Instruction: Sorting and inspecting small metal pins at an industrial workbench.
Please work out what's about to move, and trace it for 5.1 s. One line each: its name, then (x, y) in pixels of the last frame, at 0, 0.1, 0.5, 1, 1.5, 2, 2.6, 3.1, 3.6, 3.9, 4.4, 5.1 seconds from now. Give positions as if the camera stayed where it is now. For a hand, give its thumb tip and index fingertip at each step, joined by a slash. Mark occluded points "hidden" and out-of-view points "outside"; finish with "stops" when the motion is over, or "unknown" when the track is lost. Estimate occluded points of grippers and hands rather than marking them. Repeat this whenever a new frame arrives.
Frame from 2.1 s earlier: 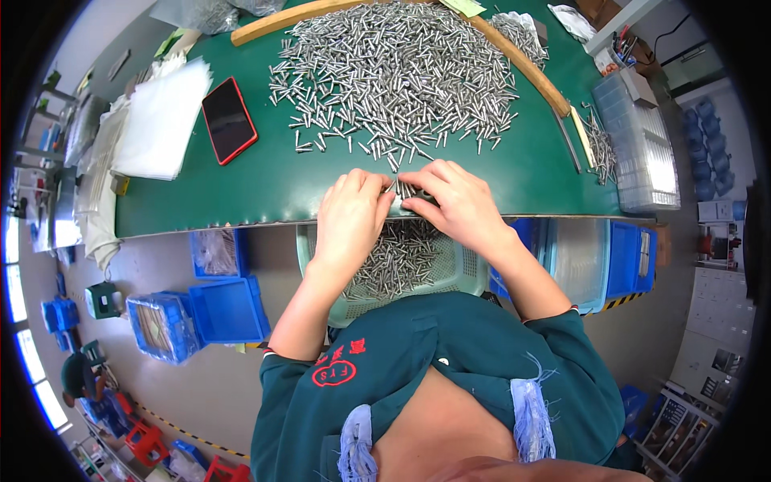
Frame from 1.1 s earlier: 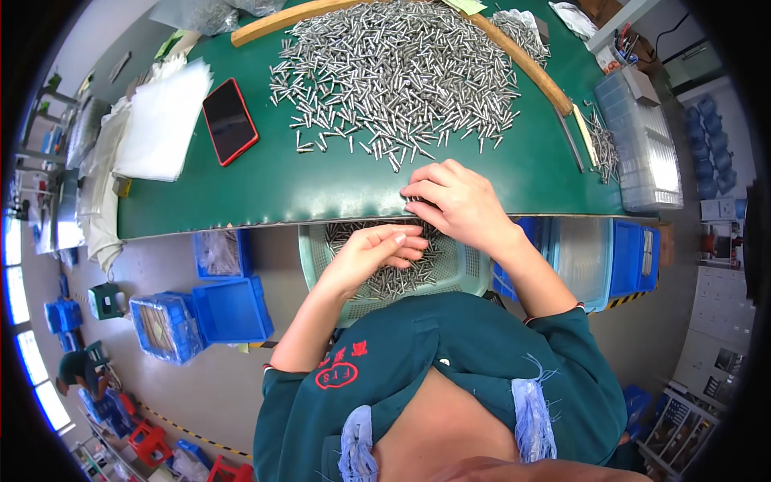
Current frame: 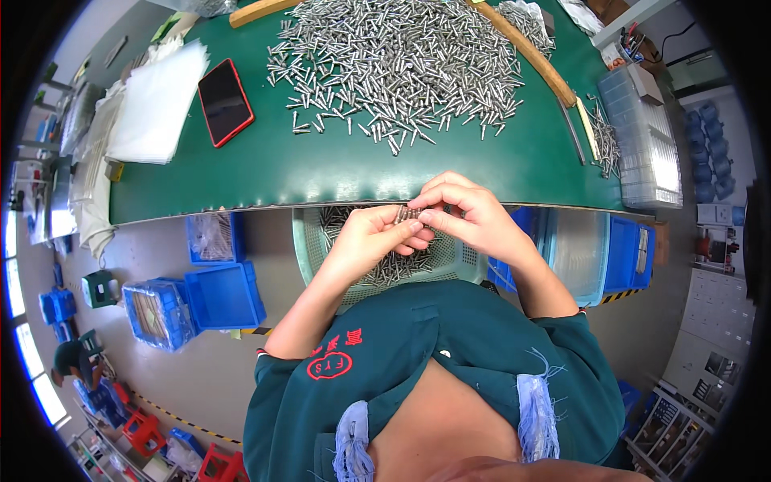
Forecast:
small bunch of metal pins: (407, 214) (407, 214) (407, 216) (402, 222) (431, 208) hidden hidden hidden hidden hidden hidden hidden
small bunch of metal pins: hidden hidden hidden hidden hidden hidden (406, 171) (404, 173) (403, 178) (404, 181) (408, 176) (417, 190)
left hand: (416, 220)/(425, 223) (417, 222)/(426, 223) (416, 224)/(424, 222) (413, 228)/(418, 220) (390, 218)/(403, 209) (387, 169)/(384, 155) (394, 171)/(399, 157) (388, 173)/(393, 161) (396, 188)/(391, 173) (387, 185)/(390, 175) (381, 188)/(391, 174) (402, 208)/(423, 212)
right hand: (425, 218)/(414, 207) (424, 217)/(414, 207) (426, 219)/(416, 210) (417, 220)/(410, 209) (436, 196)/(418, 199) (422, 160)/(416, 143) (433, 172)/(434, 165) (415, 182)/(413, 165) (410, 184)/(408, 168) (412, 188)/(412, 173) (407, 192)/(406, 164) (416, 199)/(415, 183)

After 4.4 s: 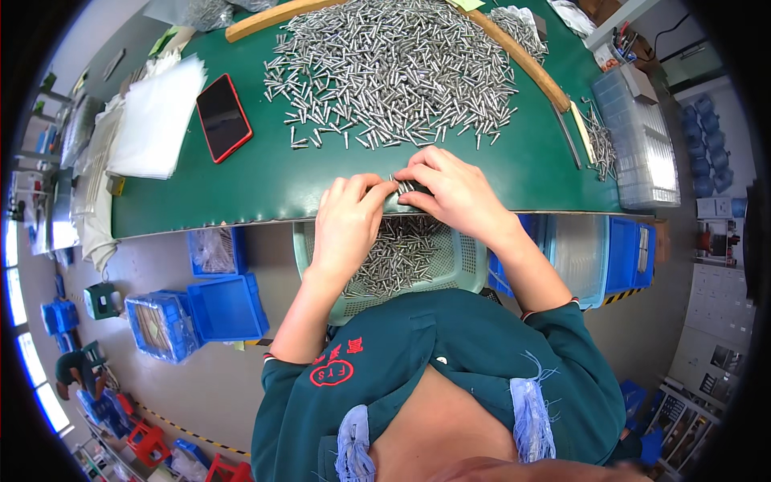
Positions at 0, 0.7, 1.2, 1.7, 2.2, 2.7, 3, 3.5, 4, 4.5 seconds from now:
small bunch of metal pins: (405, 188) (414, 202) (413, 221) (408, 224) (408, 226) (409, 226) (404, 231) (428, 218) (406, 227) (402, 224)
left hand: (379, 200)/(388, 186) (401, 220)/(421, 223) (416, 225)/(428, 228) (416, 231)/(426, 234) (414, 230)/(425, 234) (415, 232)/(425, 233) (416, 238)/(421, 229) (414, 243)/(425, 237) (406, 240)/(412, 227) (403, 229)/(414, 229)
right hand: (405, 203)/(403, 176) (414, 210)/(412, 194) (423, 239)/(411, 212) (421, 238)/(411, 220) (421, 236)/(409, 219) (419, 233)/(407, 218) (416, 230)/(408, 220) (429, 199)/(410, 205) (415, 222)/(407, 216) (412, 233)/(402, 209)

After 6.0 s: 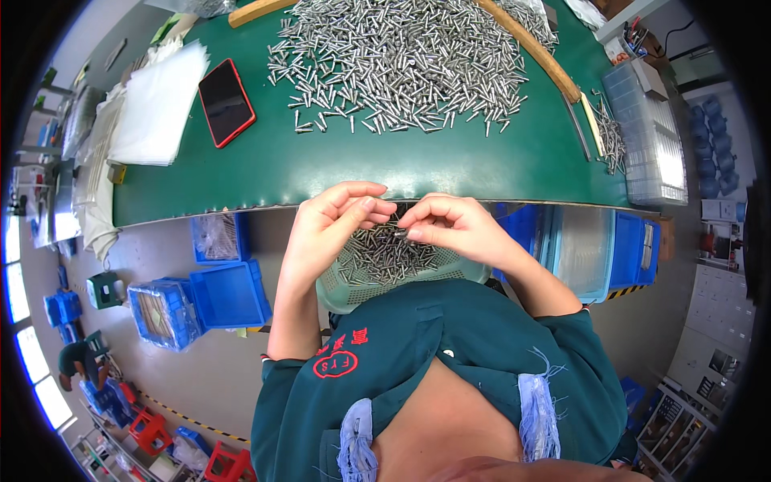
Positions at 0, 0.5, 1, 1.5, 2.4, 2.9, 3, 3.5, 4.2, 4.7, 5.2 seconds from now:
small bunch of metal pins: hidden hidden (393, 143) (393, 156) (403, 172) (399, 177) (402, 178) (402, 191) (403, 209) (402, 211) (396, 217)
left hand: (369, 198)/(382, 187) (385, 138)/(391, 123) (373, 172)/(385, 154) (376, 160)/(387, 140) (362, 177)/(363, 158) (382, 197)/(384, 190) (394, 216)/(407, 211) (407, 207)/(425, 210) (413, 212)/(422, 216) (415, 216)/(424, 218) (406, 217)/(418, 216)
right hand: (412, 229)/(402, 225) (412, 149)/(406, 129) (412, 158)/(418, 148) (411, 172)/(408, 156) (399, 183)/(397, 164) (395, 187)/(396, 167) (401, 186)/(400, 171) (420, 221)/(409, 205) (424, 212)/(413, 202) (420, 213)/(417, 204) (478, 93)/(464, 98)

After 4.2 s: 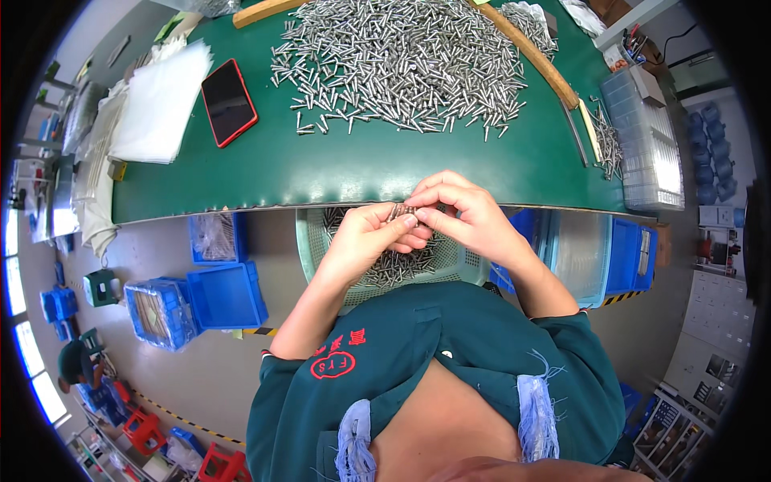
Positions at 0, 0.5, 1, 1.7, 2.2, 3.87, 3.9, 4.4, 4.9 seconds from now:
left hand: (411, 215)/(420, 220) (413, 219)/(422, 221) (404, 220)/(416, 219) (405, 214)/(418, 214) (403, 229)/(413, 223) (318, 174)/(311, 172) (299, 186)/(293, 184) (246, 255)/(238, 245) (274, 231)/(270, 219)
right hand: (423, 215)/(411, 204) (418, 216)/(415, 207) (477, 99)/(463, 103) (424, 189)/(409, 173) (412, 199)/(403, 203) (429, 159)/(427, 155) (428, 159)/(425, 155) (427, 85)/(428, 71) (435, 73)/(422, 69)

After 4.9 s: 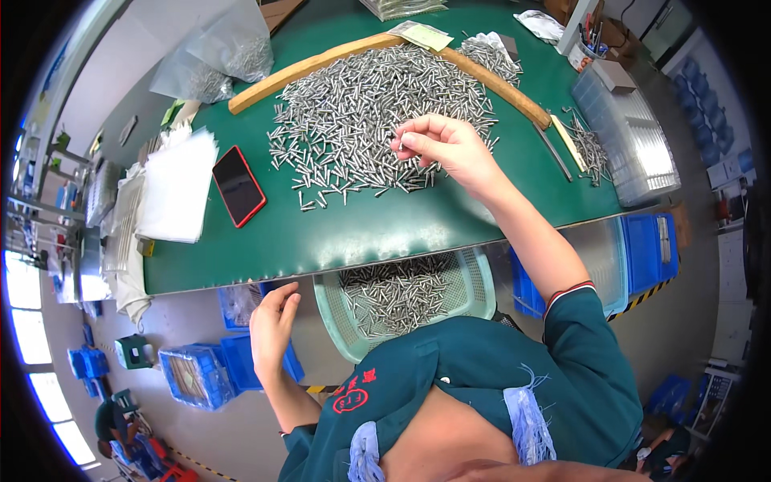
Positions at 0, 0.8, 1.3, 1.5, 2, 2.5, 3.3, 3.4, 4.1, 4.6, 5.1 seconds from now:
small bunch of metal pins: hidden hidden hidden hidden hidden (401, 220) (404, 231) (406, 231) (415, 244) (420, 264) (412, 276)
left hand: (295, 296)/(291, 285) (305, 299)/(303, 289) (386, 192)/(353, 149) (403, 209)/(384, 166) (378, 237)/(372, 215) (398, 233)/(392, 218) (385, 241)/(389, 231) (387, 239)/(391, 228) (404, 263)/(422, 261) (425, 267)/(437, 269) (421, 279)/(434, 279)
right hand: (406, 136)/(396, 134) (497, 33)/(493, 32) (404, 213)/(395, 165) (407, 228)/(398, 184) (439, 227)/(435, 205) (422, 228)/(420, 217) (411, 240)/(396, 211) (412, 241)/(393, 207) (416, 250)/(411, 239) (426, 278)/(416, 255) (426, 285)/(411, 268)

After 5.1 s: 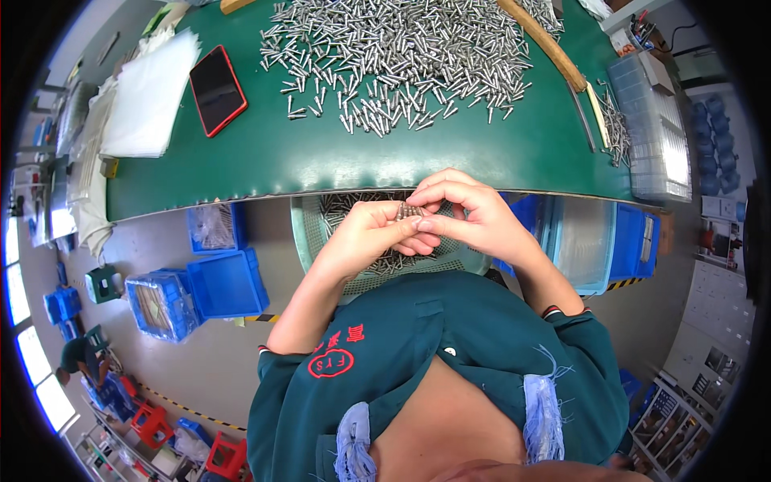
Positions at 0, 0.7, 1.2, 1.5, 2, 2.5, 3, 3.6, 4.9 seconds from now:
small bunch of metal pins: hidden hidden hidden hidden hidden hidden (386, 139) (396, 151) (404, 165)
left hand: (419, 216)/(431, 218) (421, 221)/(431, 225) (421, 223)/(431, 228) (419, 225)/(425, 222) (413, 242)/(423, 238) (360, 161)/(361, 146) (366, 141)/(371, 119) (363, 143)/(364, 137) (385, 175)/(388, 161)
right hand: (425, 224)/(411, 202) (420, 228)/(406, 197) (420, 228)/(404, 199) (419, 223)/(409, 207) (422, 202)/(410, 210) (411, 215)/(403, 205) (401, 148)/(397, 129) (417, 159)/(411, 149) (406, 177)/(411, 156)

